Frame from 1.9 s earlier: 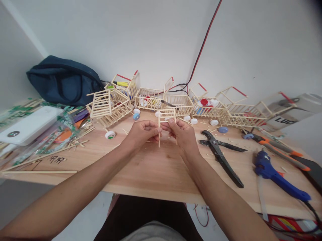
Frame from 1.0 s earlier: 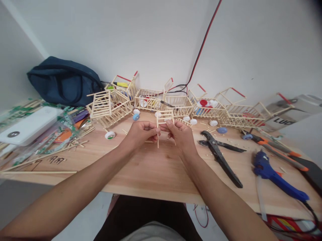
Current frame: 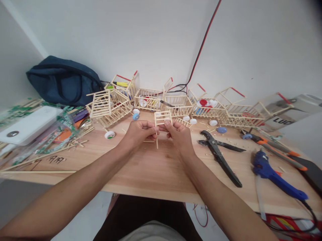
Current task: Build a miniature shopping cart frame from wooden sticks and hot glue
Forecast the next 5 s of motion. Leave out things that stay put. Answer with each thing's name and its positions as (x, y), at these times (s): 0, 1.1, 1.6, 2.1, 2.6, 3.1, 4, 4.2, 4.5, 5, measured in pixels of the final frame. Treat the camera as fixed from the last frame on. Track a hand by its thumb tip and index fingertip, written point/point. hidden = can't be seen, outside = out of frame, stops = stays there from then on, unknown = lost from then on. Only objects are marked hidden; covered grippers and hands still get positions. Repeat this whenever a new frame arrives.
ladder-shaped wooden stick frame: (164, 122) (163, 122) (163, 121) (163, 121) (164, 120) (160, 120) (159, 119) (160, 120) (161, 120) (168, 117)
left hand: (163, 129)/(157, 131) (163, 129)/(157, 131) (163, 127)/(157, 129) (163, 127)/(156, 129) (160, 125)/(156, 127) (158, 123)/(156, 128) (157, 123)/(156, 127) (157, 123)/(156, 128) (159, 125)/(158, 126) (161, 129)/(158, 123)
right hand: (165, 121)/(162, 124) (165, 121)/(162, 125) (165, 121)/(163, 123) (165, 122)/(165, 121) (165, 121)/(165, 121) (168, 119)/(162, 121) (169, 119)/(161, 125) (169, 119)/(162, 124) (172, 119)/(164, 124) (179, 117)/(170, 121)

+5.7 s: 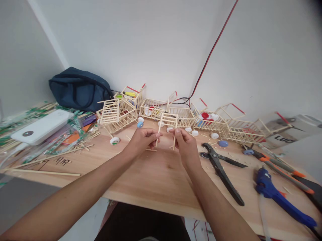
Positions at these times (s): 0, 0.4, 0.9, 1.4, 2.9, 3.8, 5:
ladder-shaped wooden stick frame: (168, 125) (168, 126) (169, 125) (173, 125) (178, 123) (172, 125) (169, 128)
left hand: (164, 134)/(162, 139) (164, 135)/(161, 140) (164, 135)/(162, 138) (163, 134)/(162, 125) (130, 137)/(123, 151) (166, 133)/(163, 129) (166, 134)/(162, 138)
right hand: (176, 129)/(170, 133) (175, 129)/(170, 130) (176, 129)/(172, 131) (180, 129)/(176, 131) (186, 127)/(182, 129) (179, 130)/(176, 133) (177, 131)/(173, 129)

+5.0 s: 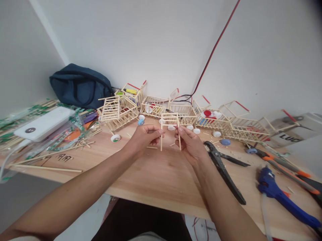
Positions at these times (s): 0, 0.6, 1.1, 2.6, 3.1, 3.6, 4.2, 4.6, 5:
ladder-shaped wooden stick frame: (170, 126) (170, 126) (171, 126) (170, 139) stops
left hand: (167, 131)/(163, 135) (166, 132)/(163, 136) (168, 133)/(163, 138) (167, 141)/(164, 144) stops
right hand: (178, 128)/(175, 127) (177, 129)/(178, 124) (171, 131)/(171, 130) (176, 134)/(176, 136) (173, 134)/(179, 138) (173, 134)/(180, 137) (176, 134)/(178, 136) (174, 136)/(175, 137) (172, 136)/(174, 138)

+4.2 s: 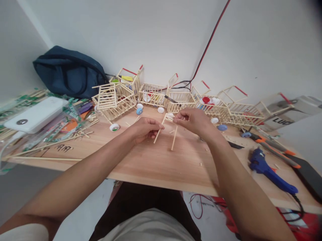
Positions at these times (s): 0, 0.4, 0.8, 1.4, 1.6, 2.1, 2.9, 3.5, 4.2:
right hand: (175, 121)/(177, 123) (172, 122)/(174, 124) (171, 122)/(173, 124) (172, 123)/(174, 125) (171, 123)/(173, 125) (190, 116)/(187, 123) (176, 128)/(173, 135) stops

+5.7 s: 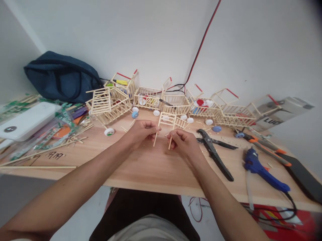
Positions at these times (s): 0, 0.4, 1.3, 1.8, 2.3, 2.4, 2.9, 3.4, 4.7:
ladder-shaped wooden stick frame: (167, 124) (167, 124) (166, 123) (166, 120) (167, 121) (166, 121) (169, 128) (172, 135) (171, 135)
left hand: (165, 128)/(161, 131) (164, 128)/(161, 130) (163, 127)/(160, 129) (164, 127)/(159, 129) (165, 129)/(160, 131) (165, 129)/(160, 132) (165, 131)/(162, 134) (167, 137)/(164, 139) (167, 137)/(164, 139)
right hand: (170, 132)/(168, 139) (171, 131)/(169, 138) (172, 130)/(168, 136) (177, 127)/(175, 127) (165, 123)/(166, 124) (165, 125)/(166, 127) (179, 119)/(180, 122) (175, 124)/(179, 128) (171, 125)/(175, 127)

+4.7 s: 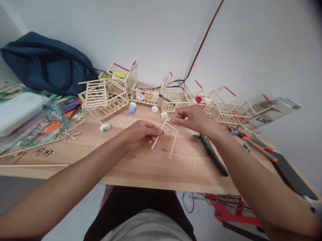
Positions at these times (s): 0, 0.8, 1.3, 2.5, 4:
ladder-shaped wooden stick frame: (170, 131) (146, 99) (150, 103) (163, 115) (163, 120)
short wooden stick: hidden (145, 136) (147, 135) (162, 117) (162, 122)
left hand: (166, 134)/(163, 136) (142, 106)/(140, 107) (145, 110)/(143, 112) (160, 122)/(157, 126) (162, 128)/(156, 132)
right hand: (170, 121)/(174, 124) (151, 127)/(149, 128) (152, 134)/(150, 137) (164, 117)/(164, 119) (161, 121)/(164, 126)

